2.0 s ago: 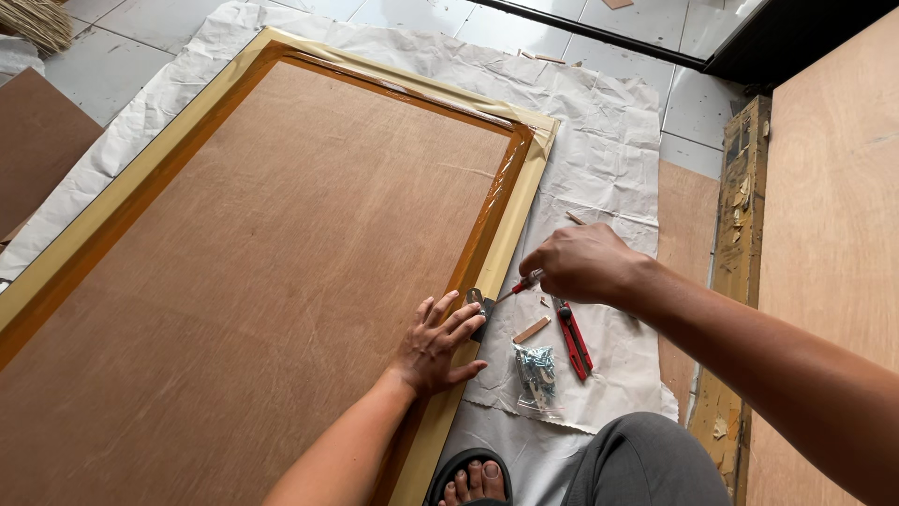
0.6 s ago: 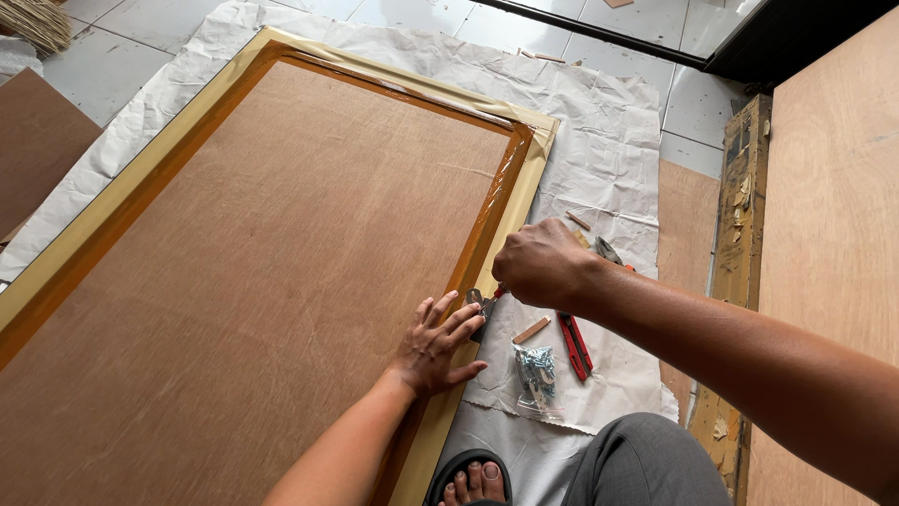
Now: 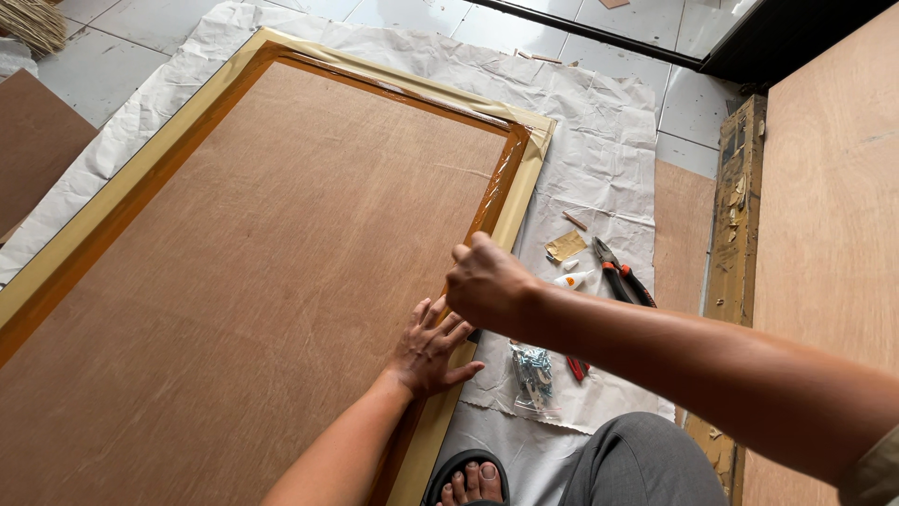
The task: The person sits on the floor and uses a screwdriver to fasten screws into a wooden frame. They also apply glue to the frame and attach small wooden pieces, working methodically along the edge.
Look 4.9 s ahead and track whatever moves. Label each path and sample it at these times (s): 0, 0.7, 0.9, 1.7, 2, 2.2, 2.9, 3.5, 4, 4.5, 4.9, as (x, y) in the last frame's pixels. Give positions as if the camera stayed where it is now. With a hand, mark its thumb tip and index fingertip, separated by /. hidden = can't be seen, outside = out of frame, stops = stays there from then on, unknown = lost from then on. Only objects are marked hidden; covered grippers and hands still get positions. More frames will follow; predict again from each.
left hand: (479, 366)/(477, 322) (479, 366)/(470, 326) (478, 351)/(459, 311) (482, 325)/(463, 290) (481, 323)/(463, 291) (479, 322)/(458, 292) (481, 326)/(473, 289) (477, 324)/(462, 294) stops
right hand: (473, 296)/(484, 302) (470, 277)/(481, 291) (461, 286)/(467, 292) (470, 289)/(476, 282) (498, 278)/(480, 282) (488, 282)/(489, 295) (490, 290)/(478, 261) (465, 298)/(471, 293) (479, 285)/(487, 295) (490, 286)/(494, 302) (466, 289)/(475, 286)

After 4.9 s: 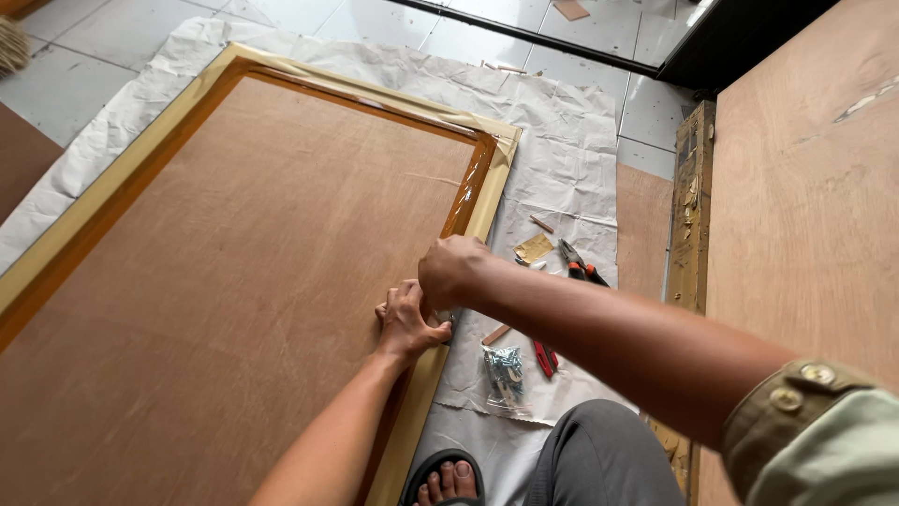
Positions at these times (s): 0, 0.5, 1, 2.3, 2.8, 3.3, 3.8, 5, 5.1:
right hand: (434, 294)/(443, 290) (449, 292)/(459, 286) (443, 297)/(446, 292) (443, 293)/(451, 294) (440, 294)/(451, 304) (459, 292)/(458, 292) (452, 288)/(454, 289) (449, 289)/(444, 284) (442, 286)/(407, 291)

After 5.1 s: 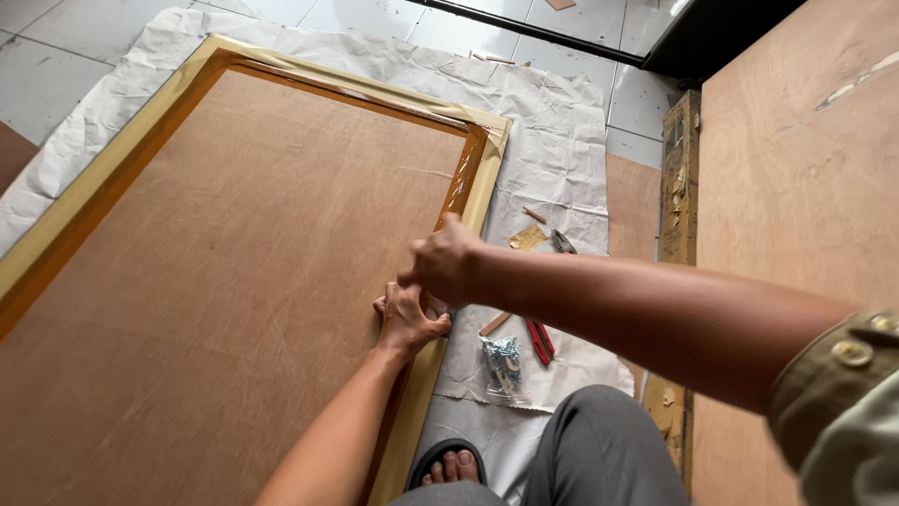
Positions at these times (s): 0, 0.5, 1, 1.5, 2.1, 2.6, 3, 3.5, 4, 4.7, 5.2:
right hand: (437, 280)/(402, 286) (434, 287)/(441, 283) (417, 293)/(427, 289) (437, 281)/(452, 286) (450, 288)/(457, 292) (450, 290)/(458, 290) (440, 295)/(450, 265) (433, 288)/(447, 284) (439, 288)/(449, 279) (441, 281)/(449, 270) (436, 288)/(442, 280)

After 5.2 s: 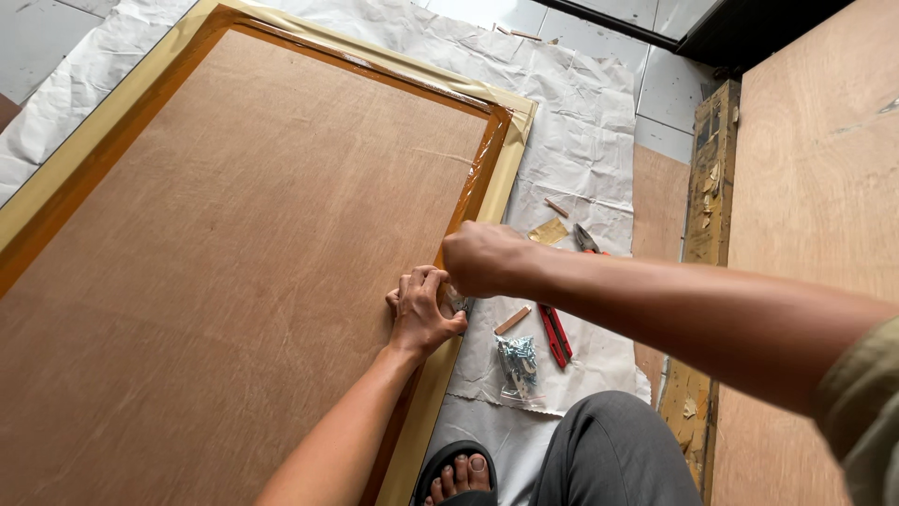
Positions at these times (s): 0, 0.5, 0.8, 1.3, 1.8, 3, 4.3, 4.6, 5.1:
right hand: (455, 284)/(461, 276) (468, 284)/(474, 280) (457, 281)/(467, 278) (443, 294)/(455, 283) (471, 285)/(478, 282) (471, 272)/(481, 269) (497, 254)/(488, 259) (472, 252)/(480, 287) (495, 241)/(481, 262)

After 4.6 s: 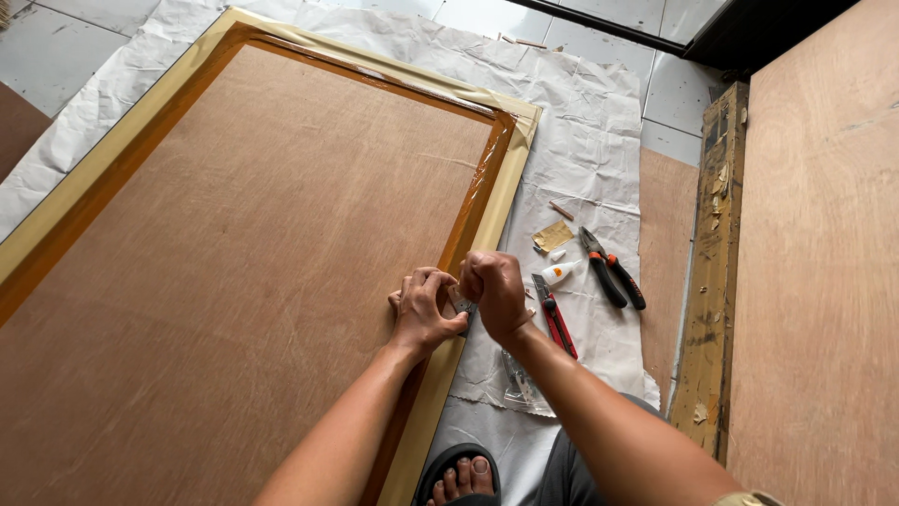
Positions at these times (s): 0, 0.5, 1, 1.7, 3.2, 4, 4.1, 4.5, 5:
red-handled screwdriver: (469, 298) (478, 286) (479, 280) (467, 290) (466, 285) (476, 289) (472, 297) (470, 298) hidden
left hand: (464, 320)/(454, 287) (448, 313)/(456, 287) (427, 305)/(445, 292) (433, 322)/(441, 293) (462, 322)/(454, 291) stops
right hand: (471, 254)/(479, 289) (492, 242)/(479, 264) (486, 240)/(476, 250) (466, 237)/(463, 276) (457, 236)/(450, 250) (458, 259)/(512, 285) (451, 274)/(503, 291) (472, 294)/(466, 280) (472, 313)/(479, 300)

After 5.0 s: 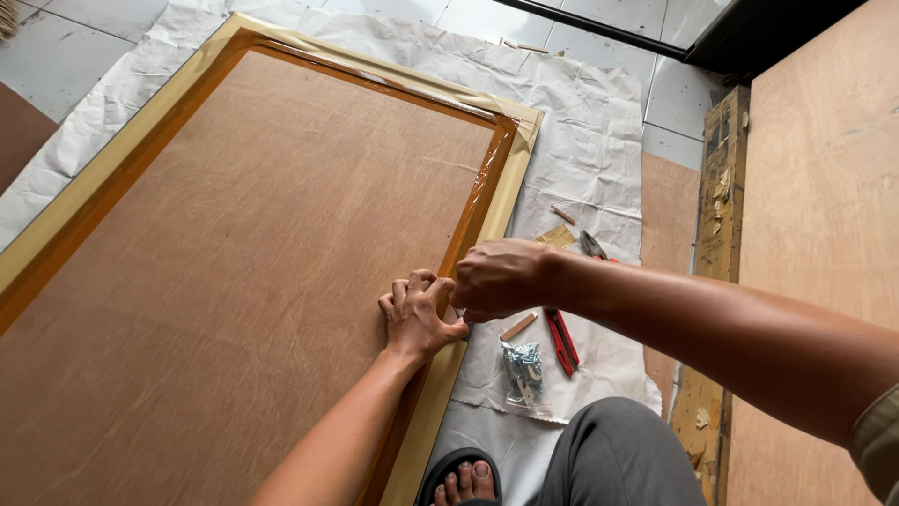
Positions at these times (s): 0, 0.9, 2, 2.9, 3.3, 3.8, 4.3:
right hand: (472, 317)/(479, 304) (468, 284)/(481, 289) (468, 279)/(479, 276) (454, 283)/(467, 286) (476, 282)/(484, 293) (479, 289)/(461, 277) (450, 288)/(456, 286)

